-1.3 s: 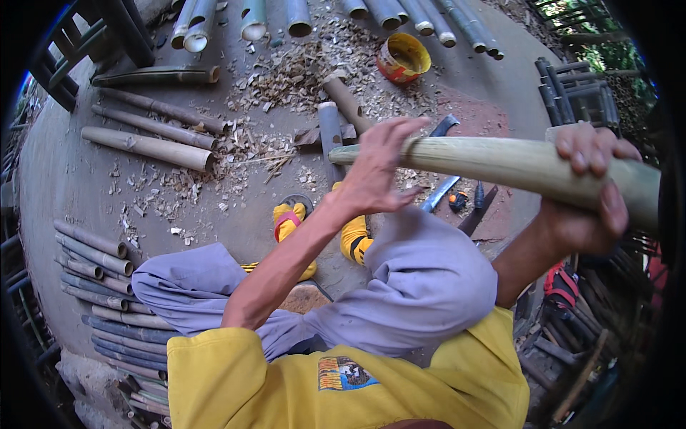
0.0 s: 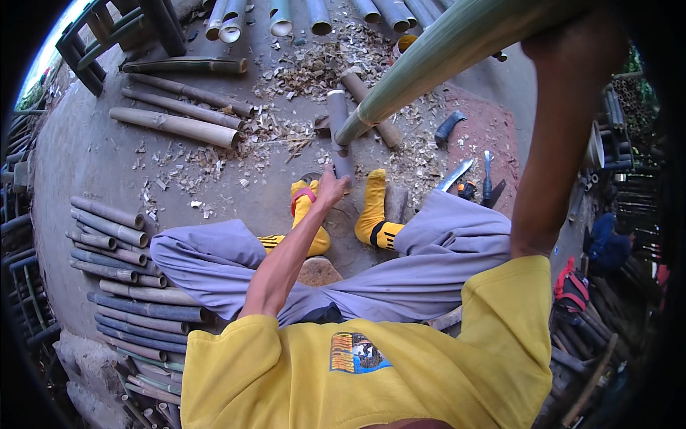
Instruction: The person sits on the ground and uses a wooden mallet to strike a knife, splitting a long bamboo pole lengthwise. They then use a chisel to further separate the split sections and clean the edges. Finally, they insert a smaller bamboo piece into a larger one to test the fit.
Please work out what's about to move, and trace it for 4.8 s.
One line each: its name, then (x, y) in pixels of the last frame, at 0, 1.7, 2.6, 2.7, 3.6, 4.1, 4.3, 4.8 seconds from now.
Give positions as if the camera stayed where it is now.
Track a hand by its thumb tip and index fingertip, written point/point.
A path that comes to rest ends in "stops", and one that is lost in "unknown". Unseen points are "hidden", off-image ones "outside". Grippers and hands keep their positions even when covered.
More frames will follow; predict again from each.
long green bamboo pole: (434, 59) (448, 148) (458, 100) (459, 105) (432, 134) (517, 71) (477, 82) (498, 171)
left hand: (347, 177)/(336, 165) (413, 162)/(416, 138) (385, 148)/(385, 98) (407, 148)/(404, 98) (450, 144)/(439, 124) (390, 139)/(400, 87) (369, 132)/(374, 85) (295, 151)/(294, 122)

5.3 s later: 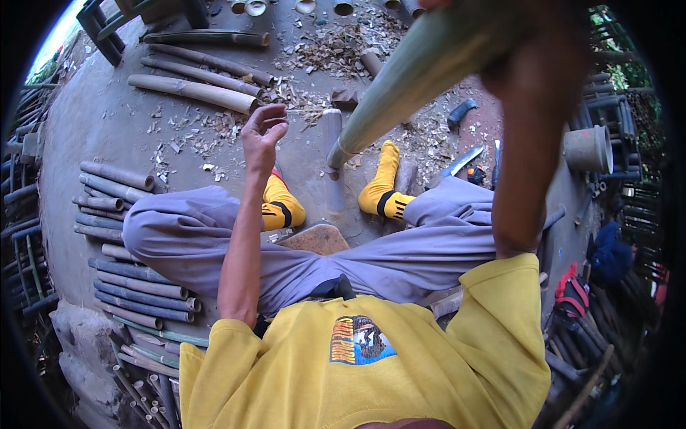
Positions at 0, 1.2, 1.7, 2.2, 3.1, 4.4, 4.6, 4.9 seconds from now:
long green bamboo pole: (418, 73) (451, 89) (483, 96) (497, 95) (456, 48) (426, 117) (426, 100) (433, 104)
thin bamboo splinters: (311, 116) (315, 121) (308, 132) hidden hidden hidden hidden hidden
left hand: (284, 124)/(281, 106) (301, 133)/(300, 127) (302, 136)/(298, 135) outside (309, 88)/(311, 77) (292, 125)/(292, 115) (295, 122)/(295, 112) (299, 125)/(300, 116)
right hand: outside (529, 71)/(527, 31) (540, 93)/(545, 64) (533, 93)/(542, 64) outside (556, 93)/(541, 28) (518, 78)/(501, 21) (516, 89)/(501, 37)

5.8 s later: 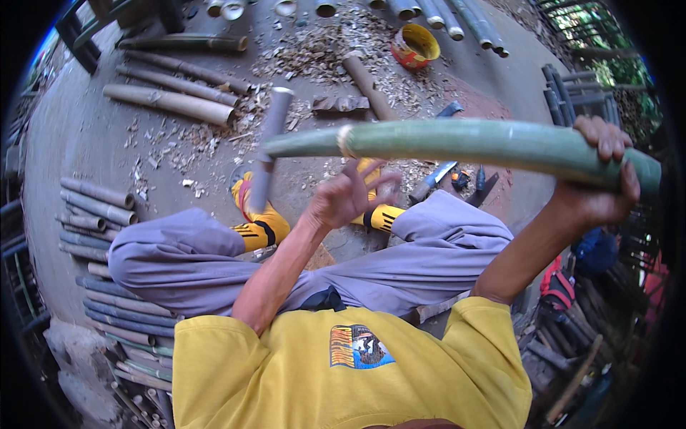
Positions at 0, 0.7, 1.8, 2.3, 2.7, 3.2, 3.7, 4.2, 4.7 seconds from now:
long green bamboo pole: (461, 140) (508, 69) (507, 41) (518, 85) (503, 163) (480, 184) (479, 222) (474, 190) (467, 169)
short brown bamboo piece with hole: (369, 89) (369, 89) (369, 94) (336, 125) (341, 141) (340, 163) (340, 169) (339, 174) (341, 176)
right hand: (630, 178)/(629, 142) (501, 17)/(521, 6) (520, 29)/(527, 32) (622, 119)/(618, 99) (555, 178)/(577, 156) (531, 199)/(557, 175) (518, 246)/(548, 224) (502, 189)/(532, 168) (481, 158)/(517, 137)

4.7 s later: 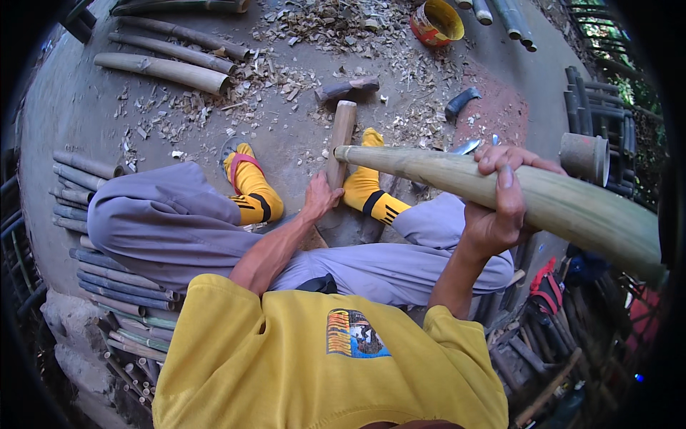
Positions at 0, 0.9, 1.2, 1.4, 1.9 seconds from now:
long green bamboo pole: (482, 182) (467, 193) (490, 168) (456, 96) (430, 63)
left hand: (341, 191)/(324, 178) (341, 190)/(324, 176) (334, 181)/(319, 169) (330, 179)/(319, 165) (328, 179)/(319, 165)
right hand: (501, 175)/(545, 156) (500, 184)/(526, 173) (427, 147)/(469, 127) (352, 122)/(398, 94) (339, 102)/(371, 69)

